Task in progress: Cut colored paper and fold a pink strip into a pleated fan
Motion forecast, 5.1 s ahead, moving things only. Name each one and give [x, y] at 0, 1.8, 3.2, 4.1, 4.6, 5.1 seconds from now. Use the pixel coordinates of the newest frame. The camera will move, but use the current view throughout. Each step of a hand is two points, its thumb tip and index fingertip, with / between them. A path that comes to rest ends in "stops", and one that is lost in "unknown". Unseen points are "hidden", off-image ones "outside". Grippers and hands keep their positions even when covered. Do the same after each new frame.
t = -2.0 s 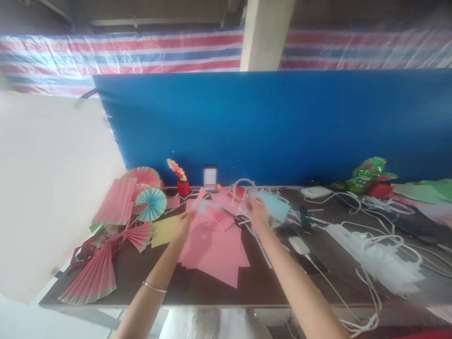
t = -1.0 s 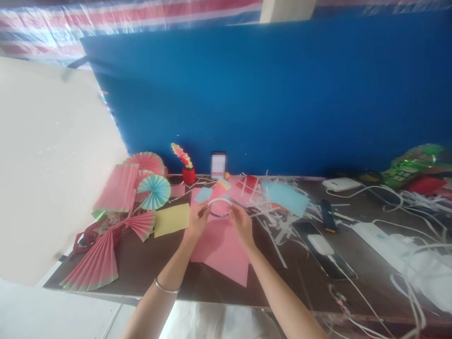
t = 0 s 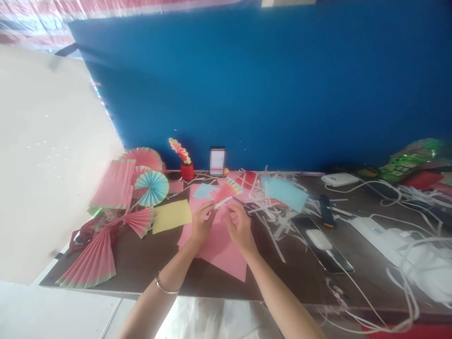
roll of white double-sided tape: [222, 204] [220, 217] [220, 218] [220, 218] [232, 217] [227, 215]
pleated pink paper with yellow and blue edges: [225, 191] [225, 196] [225, 192] [223, 194] [213, 201] [213, 201]
left hand: [216, 211]/[219, 207] [217, 211]/[218, 205] [217, 216]/[216, 204] [212, 208]/[214, 203] [213, 206]/[210, 203] [212, 205]/[206, 202]
right hand: [226, 212]/[226, 210] [220, 214]/[218, 214] [222, 216]/[219, 216] [226, 212]/[224, 213] [226, 212]/[223, 214] [217, 205]/[214, 206]

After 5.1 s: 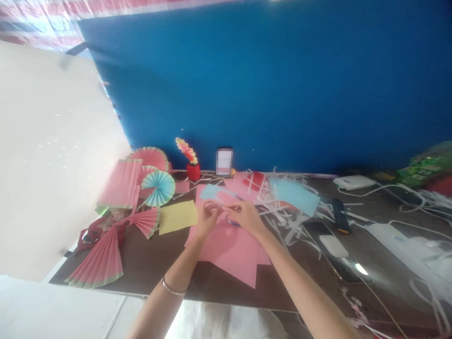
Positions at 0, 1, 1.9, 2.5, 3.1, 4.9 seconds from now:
pleated pink paper with yellow and blue edges: [221, 203] [218, 188] [219, 207] [221, 208] [218, 206] [223, 207]
left hand: [221, 207]/[214, 203] [218, 214]/[222, 213] [221, 208]/[215, 210] [225, 210]/[219, 212] [213, 204]/[208, 208] [210, 200]/[214, 204]
right hand: [226, 207]/[223, 208] [235, 213]/[234, 215] [229, 211]/[228, 211] [229, 209]/[228, 212] [232, 217]/[225, 215] [238, 216]/[233, 210]

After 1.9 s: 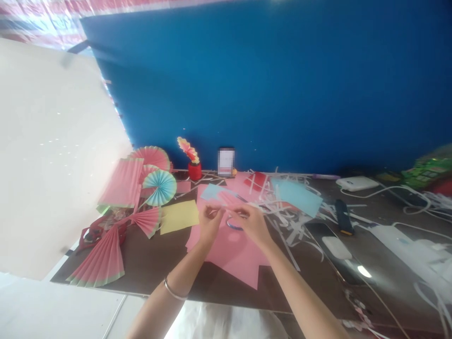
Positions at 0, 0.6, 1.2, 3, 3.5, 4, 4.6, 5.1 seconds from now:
roll of white double-sided tape: [237, 222] [235, 220] [238, 224] hidden [248, 228] [252, 234] stops
left hand: [223, 209]/[217, 210] [227, 211]/[221, 212] [215, 204]/[210, 208] [212, 200]/[215, 205] [212, 199]/[217, 202] [217, 201]/[223, 204] [227, 211]/[213, 204] [229, 212]/[226, 204]
right hand: [231, 211]/[229, 212] [231, 210]/[230, 213] [234, 217]/[227, 215] [240, 217]/[235, 211] [241, 215]/[235, 208] [240, 214]/[237, 218] stops

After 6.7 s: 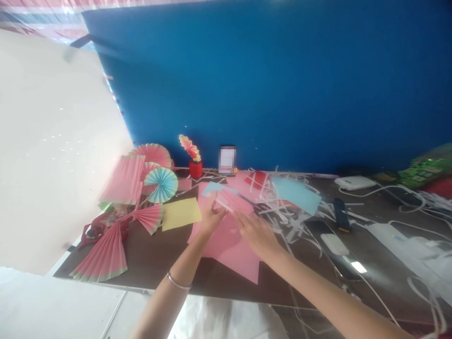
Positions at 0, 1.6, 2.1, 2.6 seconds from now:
left hand: [227, 208]/[215, 191] [227, 205]/[208, 189] [224, 202]/[208, 190] [221, 202]/[203, 189]
right hand: [240, 226]/[232, 213] [246, 218]/[233, 208] [244, 220]/[231, 208] [238, 210]/[236, 206]

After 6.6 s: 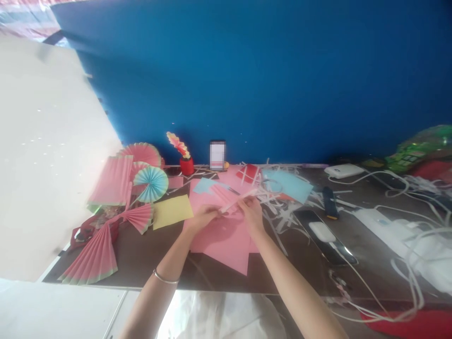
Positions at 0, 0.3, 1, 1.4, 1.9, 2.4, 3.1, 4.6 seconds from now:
pleated pink paper with yellow and blue edges: [235, 201] [234, 195] [226, 192] [222, 190] [216, 187] [215, 186] [216, 186] [225, 184]
right hand: [238, 198]/[245, 195] [236, 200]/[244, 192] [225, 209]/[220, 205] [224, 210]/[220, 204] [226, 210]/[219, 202] [225, 209]/[220, 203] [226, 209]/[221, 203] [225, 208]/[225, 209]

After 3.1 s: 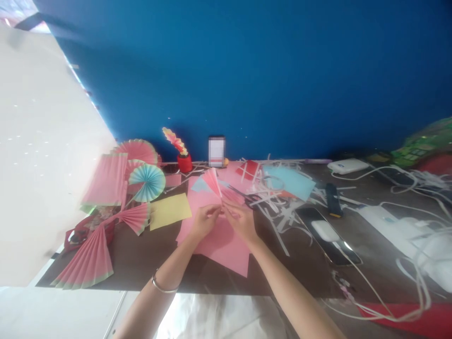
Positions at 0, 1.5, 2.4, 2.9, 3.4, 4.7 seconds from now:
pleated pink paper with yellow and blue edges: [214, 185] [224, 183] [230, 186] [235, 202] [230, 204] [206, 204]
left hand: [221, 209]/[226, 208] [223, 210]/[227, 209] [221, 209]/[224, 208] [221, 213]/[223, 215] [208, 215]/[211, 216] [205, 198]/[205, 197]
right hand: [225, 209]/[220, 202] [224, 208]/[225, 209] [237, 201]/[234, 202] [269, 190]/[272, 194] [282, 193]/[286, 189] unknown

